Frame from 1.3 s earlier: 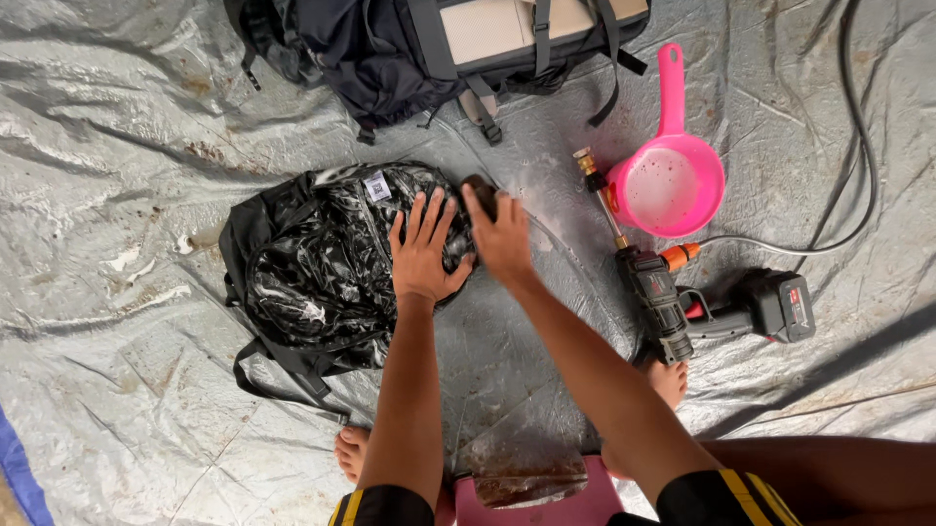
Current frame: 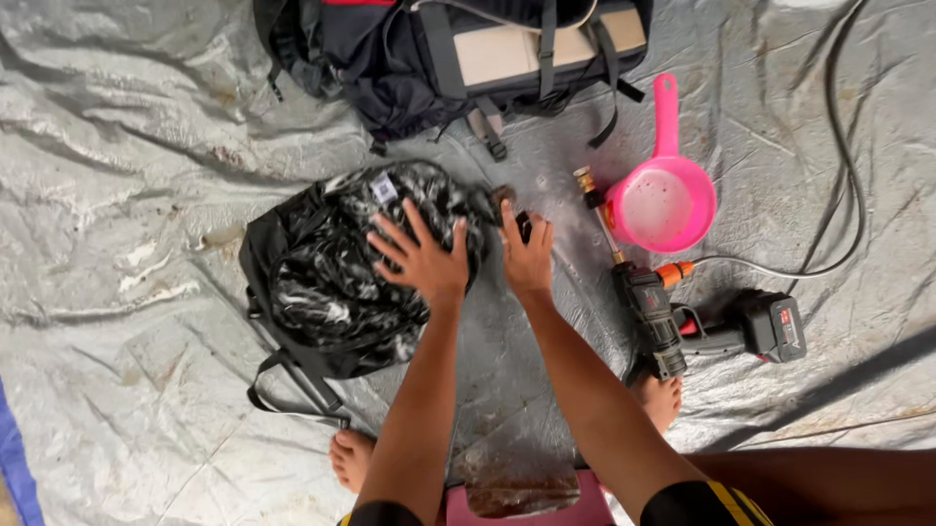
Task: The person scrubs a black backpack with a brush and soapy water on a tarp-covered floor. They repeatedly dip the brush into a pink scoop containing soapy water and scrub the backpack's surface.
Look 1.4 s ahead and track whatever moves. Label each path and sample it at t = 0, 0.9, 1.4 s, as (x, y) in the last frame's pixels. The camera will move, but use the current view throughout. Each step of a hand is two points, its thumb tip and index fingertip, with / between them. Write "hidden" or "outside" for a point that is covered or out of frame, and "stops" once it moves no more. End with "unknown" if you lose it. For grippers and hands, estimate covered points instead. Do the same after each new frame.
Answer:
soapy black backpack: (358, 269) (385, 248) (386, 247)
dark scrub brush: (510, 212) (517, 210) (541, 177)
left hand: (466, 222)/(405, 203) (464, 295)/(457, 223) (470, 292)/(457, 220)
right hand: (499, 236)/(506, 201) (506, 227)/(519, 197) (532, 199)/(537, 170)

